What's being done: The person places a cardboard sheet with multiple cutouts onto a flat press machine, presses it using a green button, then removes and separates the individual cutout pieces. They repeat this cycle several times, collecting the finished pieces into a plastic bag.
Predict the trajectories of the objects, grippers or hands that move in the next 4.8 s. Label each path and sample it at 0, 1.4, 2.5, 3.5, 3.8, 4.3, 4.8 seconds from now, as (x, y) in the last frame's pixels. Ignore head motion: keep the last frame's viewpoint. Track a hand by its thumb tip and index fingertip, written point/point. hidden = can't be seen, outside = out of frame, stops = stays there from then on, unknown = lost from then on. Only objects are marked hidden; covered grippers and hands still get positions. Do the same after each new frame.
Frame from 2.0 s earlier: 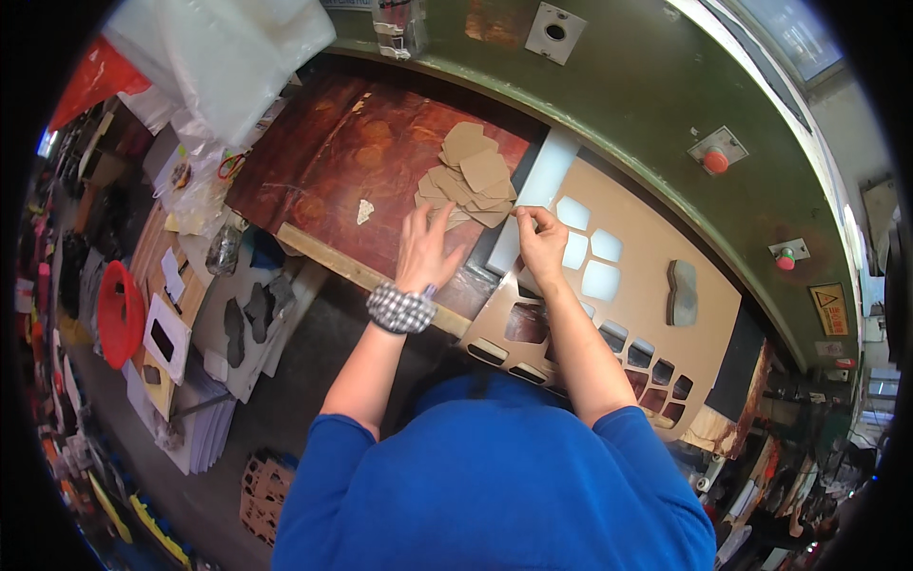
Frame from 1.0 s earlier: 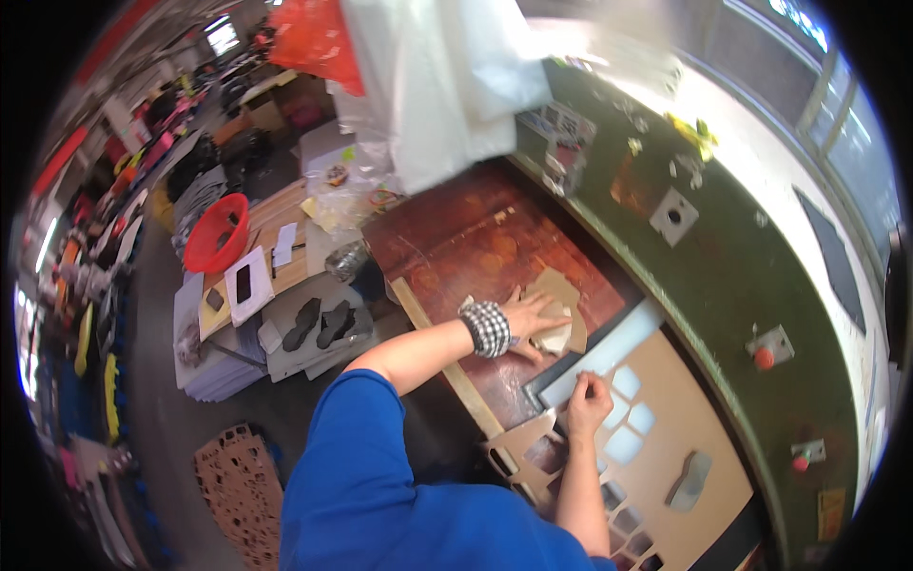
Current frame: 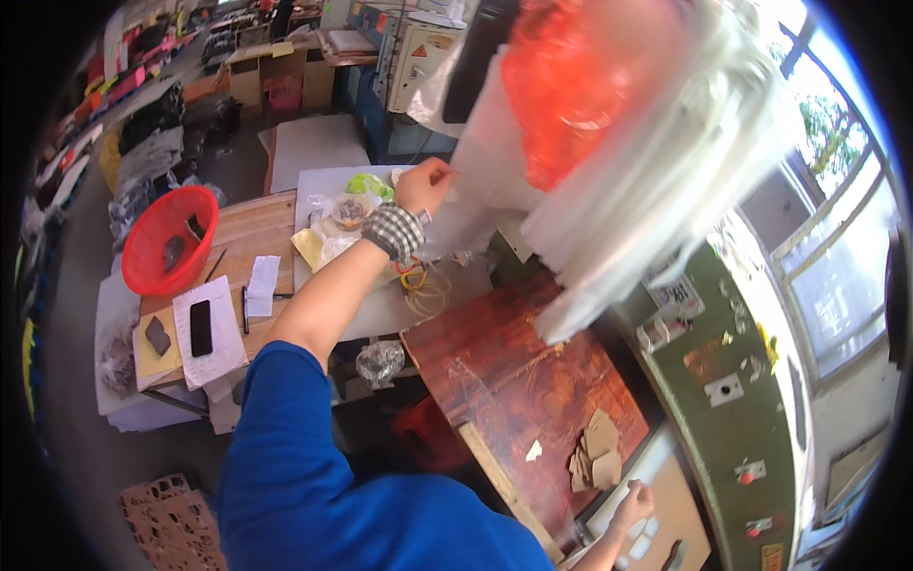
clear plastic bag: (482, 164) (280, 287) (290, 326) (270, 331) (294, 355) (298, 365) (371, 397)
left hand: (452, 174)/(444, 173) (274, 311)/(282, 323) (309, 341)/(308, 354) (299, 347)/(290, 327) (284, 350)/(271, 361) (256, 332)/(259, 339) (327, 345)/(328, 361)
right hand: (636, 480)/(630, 483) (295, 371)/(305, 343) (297, 334)/(307, 325) (295, 339)/(299, 343) (331, 335)/(317, 335) (356, 368)/(351, 384) (493, 442)/(482, 428)

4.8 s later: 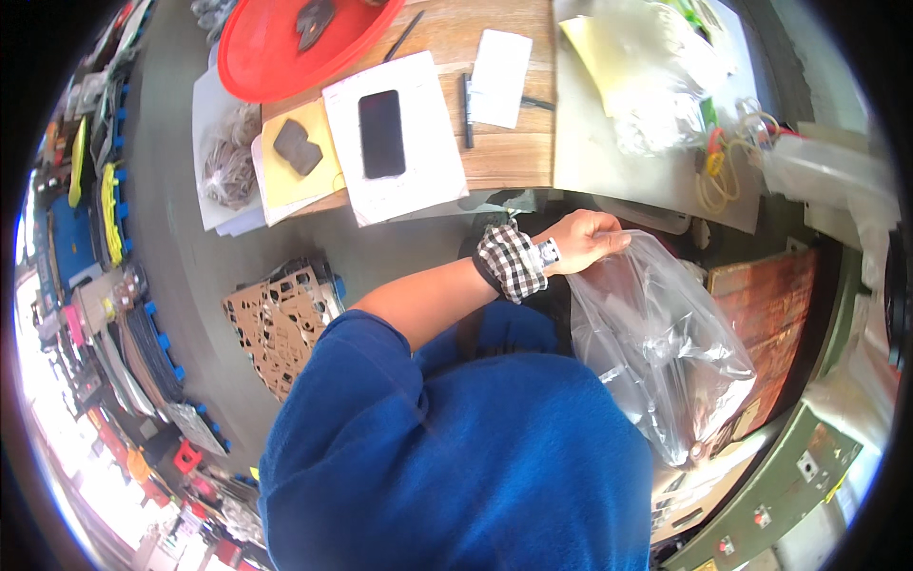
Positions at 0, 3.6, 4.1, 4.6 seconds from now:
clear plastic bag: (659, 343) (708, 466) (700, 473) hidden
left hand: (631, 246)/(617, 258) (714, 419)/(710, 412) (709, 417)/(713, 407) (719, 378)/(730, 371)

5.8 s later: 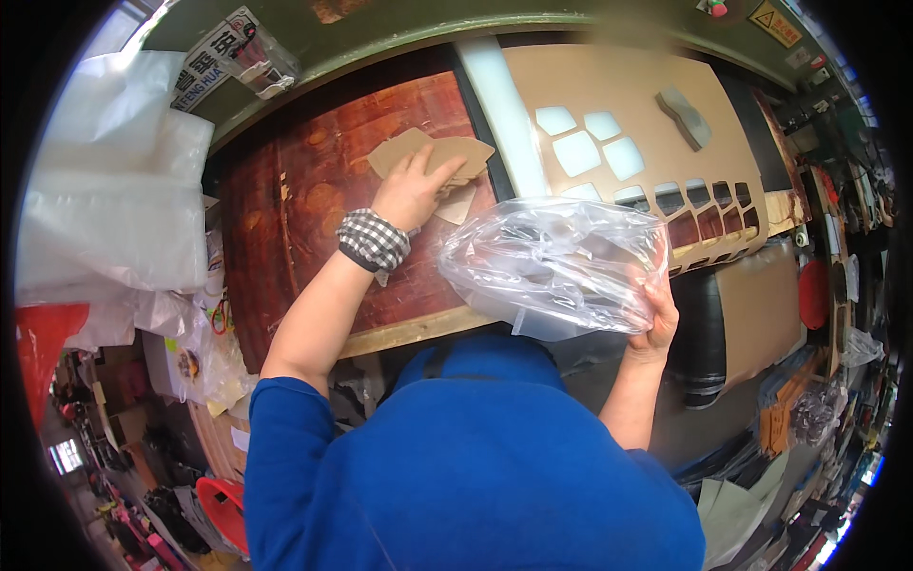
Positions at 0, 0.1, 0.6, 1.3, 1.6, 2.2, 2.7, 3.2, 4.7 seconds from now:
clear plastic bag: (553, 267) (549, 269) (538, 287) (547, 280) (547, 281) (550, 278) (553, 283) (568, 255) (270, 456)
large bunch of tan cutout pieces: (435, 160) (436, 146) (555, 256) (530, 278) (530, 280) (509, 273) (528, 293) (551, 279) (263, 481)
small bunch of tan cutout pieces: hidden hidden (441, 179) (439, 173) (438, 164) (565, 279) (558, 275) hidden hidden
single tan cutout piece: hidden hidden (384, 165) (384, 165) (384, 165) (384, 165) (403, 176) hidden hidden
left hand: (434, 197)/(462, 156) (419, 177)/(440, 135) (511, 279)/(553, 239) (456, 221)/(460, 156) (432, 199)/(450, 155) (569, 315)/(594, 273) (413, 188)/(403, 158) (502, 236)/(487, 239) (262, 462)/(260, 468)
right hand: (647, 291)/(652, 230) (641, 289)/(646, 228) (603, 284)/(622, 214) (633, 298)/(644, 239) (633, 298)/(644, 239) (644, 291)/(648, 236) (644, 291)/(649, 237) (594, 222)/(583, 187) (259, 431)/(247, 417)

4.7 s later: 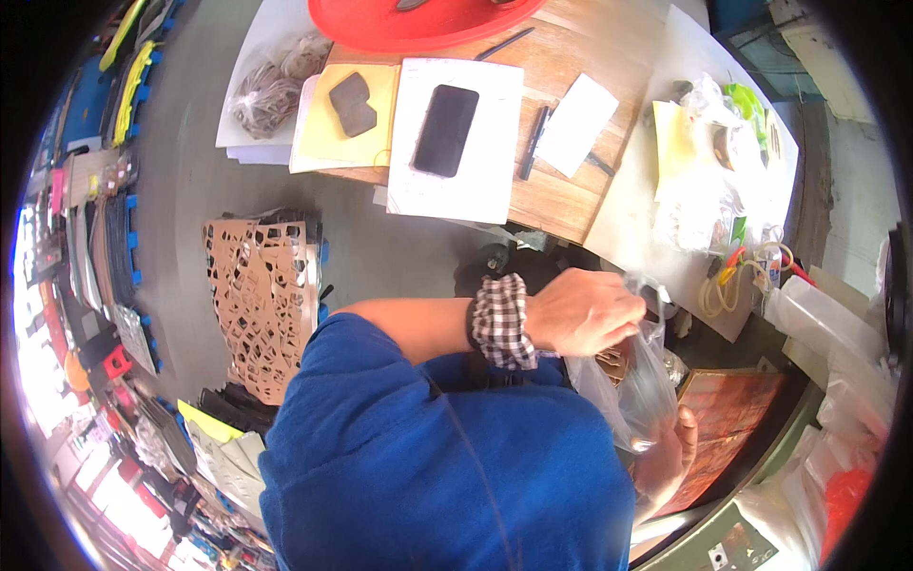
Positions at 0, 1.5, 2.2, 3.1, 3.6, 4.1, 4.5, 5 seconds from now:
clear plastic bag: (631, 378) (584, 300) (599, 345) (576, 307) (635, 251) (572, 166) (592, 176) (592, 176)
large bunch of tan cutout pieces: (616, 364) (573, 282) hidden (556, 269) (584, 197) (547, 155) (565, 166) (565, 166)
left hand: (626, 331)/(621, 320) (636, 405)/(639, 394) (655, 288)/(684, 278) (631, 354)/(650, 340) (662, 260)/(684, 239) (631, 199)/(647, 146) (650, 380)/(688, 381) (486, 505)/(496, 508)
right hand: (665, 429)/(683, 405) (660, 374)/(668, 352) (622, 369)/(598, 335) (618, 358)/(675, 332) (613, 362)/(636, 342) (606, 374)/(625, 358) (579, 422)/(600, 410) (467, 488)/(484, 489)

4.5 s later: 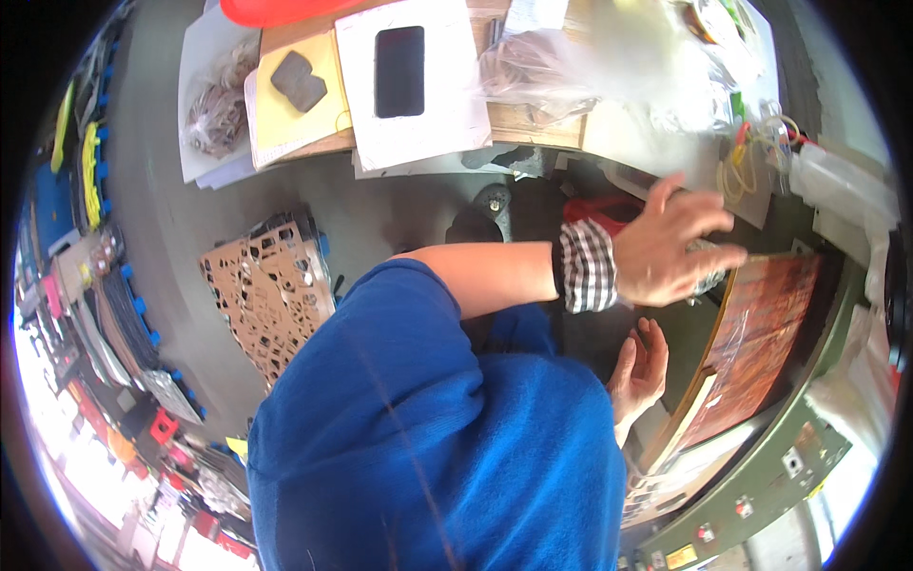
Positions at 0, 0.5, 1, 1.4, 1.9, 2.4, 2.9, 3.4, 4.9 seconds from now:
tan cardboard sheet with cutouts: (685, 478) (685, 478) (685, 478) (685, 478) (685, 478) (653, 423) (673, 533) (658, 557) (657, 491)
grey metal cutting die: hidden (671, 498) (671, 498) (671, 498) (671, 498) (666, 504) (628, 523) stops
left hand: (696, 273)/(739, 262) (552, 456)/(564, 457) (559, 474)/(560, 486) (656, 449)/(669, 458) (674, 435)/(689, 418) (669, 422)/(685, 412) (666, 470)/(674, 460) (615, 519)/(622, 517) (663, 451)/(658, 441)
right hand: (630, 339)/(649, 321) (528, 443)/(546, 440) (522, 472)/(531, 476) (568, 488)/(571, 490) (653, 492)/(656, 505) (659, 500)/(663, 498) (645, 517)/(647, 520) (624, 543)/(643, 533) (622, 521)/(621, 517)

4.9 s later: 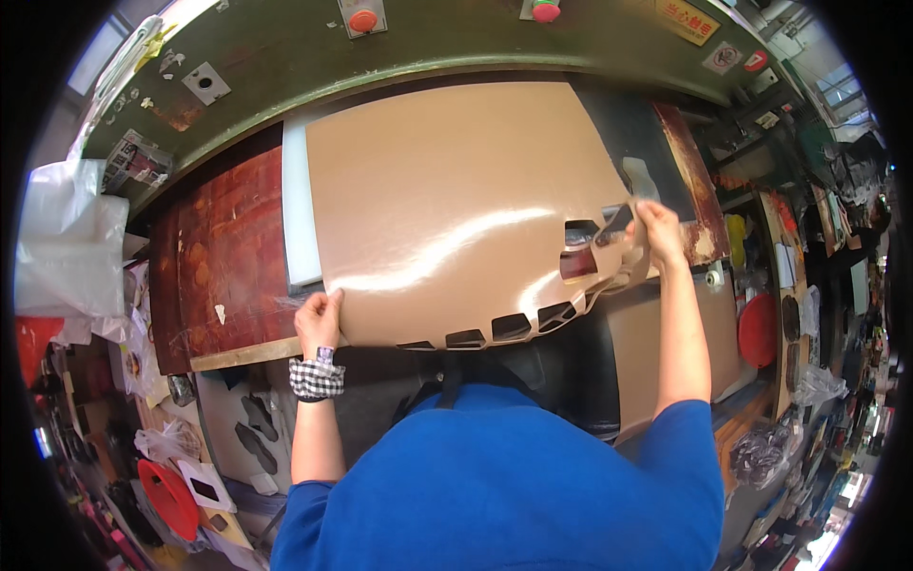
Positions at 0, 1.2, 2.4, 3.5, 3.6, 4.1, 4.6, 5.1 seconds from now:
tan cardboard sheet with cutouts: (464, 214) (451, 204) (439, 164) stops
grey metal cutting die: (641, 180) (364, 168) hidden hidden hidden hidden hidden (328, 115)
left hand: (339, 291)/(332, 305) (302, 212)/(285, 194) (309, 188)/(307, 203) (376, 198)/(364, 186) (400, 185)/(382, 177) (394, 170)/(381, 167) (386, 209)/(377, 201) (468, 205)/(452, 181)
right hand: (635, 202)/(627, 205) (368, 197)/(384, 146) (533, 25)/(591, 27) (723, 97)/(721, 89) (760, 107)/(769, 105) (769, 116)/(779, 115) (735, 98)/(748, 98) (478, 106)/(477, 95)

